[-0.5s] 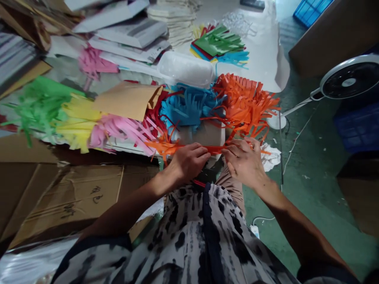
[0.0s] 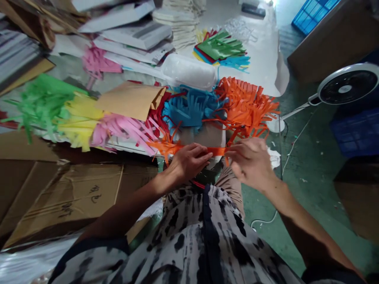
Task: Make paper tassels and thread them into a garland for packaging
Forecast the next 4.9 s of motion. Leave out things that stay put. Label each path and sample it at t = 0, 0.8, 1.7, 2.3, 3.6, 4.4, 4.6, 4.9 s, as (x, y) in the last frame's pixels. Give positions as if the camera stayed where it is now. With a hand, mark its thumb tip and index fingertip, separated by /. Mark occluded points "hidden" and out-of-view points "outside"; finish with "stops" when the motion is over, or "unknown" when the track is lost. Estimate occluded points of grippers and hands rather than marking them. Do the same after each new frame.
orange paper tassel: (216, 151) (211, 150) (210, 149) (218, 150) (214, 149) (210, 144) (214, 138) (207, 155)
left hand: (209, 160)/(214, 156) (203, 153)/(202, 154) (203, 153)/(209, 149) (210, 153)/(210, 153) (196, 149)/(205, 150) (206, 148)/(205, 151) (216, 138)/(213, 141) (224, 138)/(223, 141)
right hand: (233, 156)/(225, 155) (220, 152)/(220, 153) (220, 153)/(214, 151) (228, 156)/(224, 157) (225, 149)/(219, 146) (214, 144)/(211, 147) (221, 138)/(214, 141) (234, 131)/(227, 133)

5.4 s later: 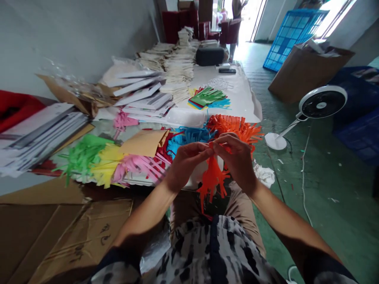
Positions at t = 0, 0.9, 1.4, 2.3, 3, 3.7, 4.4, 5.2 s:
orange paper tassel: (213, 175) (189, 171) (180, 165) (177, 173) (197, 179) (204, 186) (238, 128) hidden
left hand: (215, 151)/(213, 154) (199, 146)/(197, 149) (181, 137)/(180, 134) (181, 151)/(184, 154) (202, 161)/(203, 155) (213, 168)/(213, 174) (206, 171)/(210, 167) (181, 152)/(183, 155)
right hand: (214, 142)/(213, 148) (199, 140)/(198, 145) (191, 120)/(191, 119) (183, 152)/(187, 149) (201, 158)/(203, 157) (211, 161)/(212, 166) (264, 115)/(257, 106) (189, 157)/(181, 156)

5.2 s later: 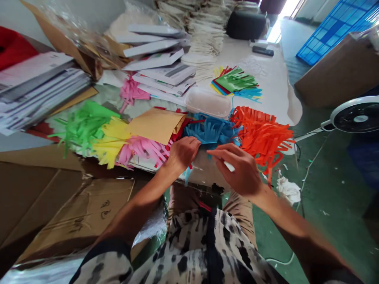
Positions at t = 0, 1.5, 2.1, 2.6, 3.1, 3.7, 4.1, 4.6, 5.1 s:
light blue fringed tissue sheet: hidden (203, 137) (199, 135) (201, 135) (202, 134) (212, 129) (227, 145) (257, 177) (257, 208)
left hand: (198, 145)/(199, 147) (195, 142)/(196, 141) (184, 141)/(187, 136) (191, 142)/(190, 137) (191, 142)/(191, 139) (199, 148)/(195, 138) (197, 147)/(197, 133) (257, 169)/(243, 164) (266, 208)/(259, 191)
right hand: (215, 157)/(205, 154) (207, 146)/(210, 149) (212, 143)/(212, 144) (213, 141)/(215, 142) (213, 133)/(215, 134) (225, 119)/(228, 120) unknown

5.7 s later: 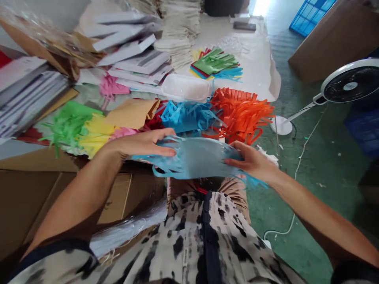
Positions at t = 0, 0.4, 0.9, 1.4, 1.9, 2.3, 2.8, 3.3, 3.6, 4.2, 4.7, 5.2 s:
light blue fringed tissue sheet: (201, 158) (202, 158) (209, 162) (208, 159) (207, 159) (206, 158) (207, 158) (208, 158) (207, 158) (209, 157) (209, 163) (207, 165)
left hand: (177, 155)/(177, 146) (208, 188)/(215, 160) (203, 176)/(212, 169) (203, 168)/(203, 171) (198, 162)/(194, 166) (197, 157)/(191, 161) (196, 157)/(199, 150) (209, 174)/(214, 166) (200, 172)/(203, 166) (212, 188)/(215, 167) (204, 181)/(210, 168) (197, 173)/(203, 169)
right hand: (226, 162)/(230, 156) (229, 161)/(229, 152) (226, 177)/(218, 169) (227, 168)/(221, 162) (219, 163)/(222, 171) (218, 160)/(223, 167) (216, 161)/(221, 167) (253, 163)/(244, 150) (218, 172)/(211, 163) (222, 170)/(215, 165) (220, 172)/(218, 166) (215, 175)/(211, 173)

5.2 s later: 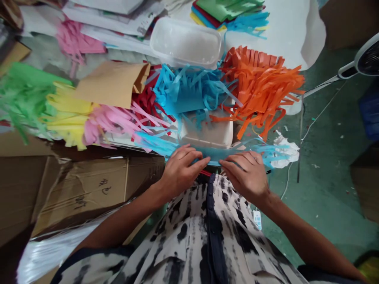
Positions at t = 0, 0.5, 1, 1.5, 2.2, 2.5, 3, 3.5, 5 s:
light blue fringed tissue sheet: (214, 155) (211, 153) (213, 151) (207, 150) (214, 149) (213, 148) (211, 148) stops
left hand: (202, 163)/(209, 159) (197, 148)/(191, 151) (200, 151)/(208, 147) (163, 150)/(171, 154) (210, 154)/(213, 152) (204, 151)/(202, 151) (198, 145)/(192, 148) (190, 153)/(199, 149) (204, 151)/(199, 152)
right hand: (223, 166)/(219, 164) (225, 153)/(229, 158) (225, 160)/(217, 155) (234, 159)/(226, 160) (224, 154)/(221, 155) (225, 150)/(227, 152) (225, 148)/(229, 151) (231, 154)/(221, 151) (222, 147)/(224, 150)

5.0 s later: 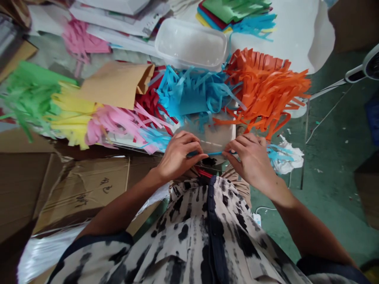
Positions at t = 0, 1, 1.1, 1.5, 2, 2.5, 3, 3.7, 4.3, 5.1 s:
light blue fringed tissue sheet: (213, 153) (211, 153) (211, 154) (218, 152) (215, 153) (205, 154) (211, 169) (205, 187) (196, 136) (190, 148)
left hand: (207, 154)/(202, 154) (200, 153)/(194, 154) (198, 152)/(193, 153) (196, 155)/(212, 152) (200, 160)/(215, 154) (176, 162)/(191, 152) (199, 177)/(209, 172) (225, 170)/(218, 168) (190, 75)/(181, 81) (198, 130)/(195, 133)
right hand: (225, 150)/(227, 153) (224, 152)/(227, 155) (224, 151)/(227, 155) (228, 151)/(227, 152) (227, 157)/(217, 154) (229, 158)/(216, 154) (219, 171)/(214, 167) (227, 150)/(219, 152) (209, 150)/(202, 151) (199, 84)/(194, 91)

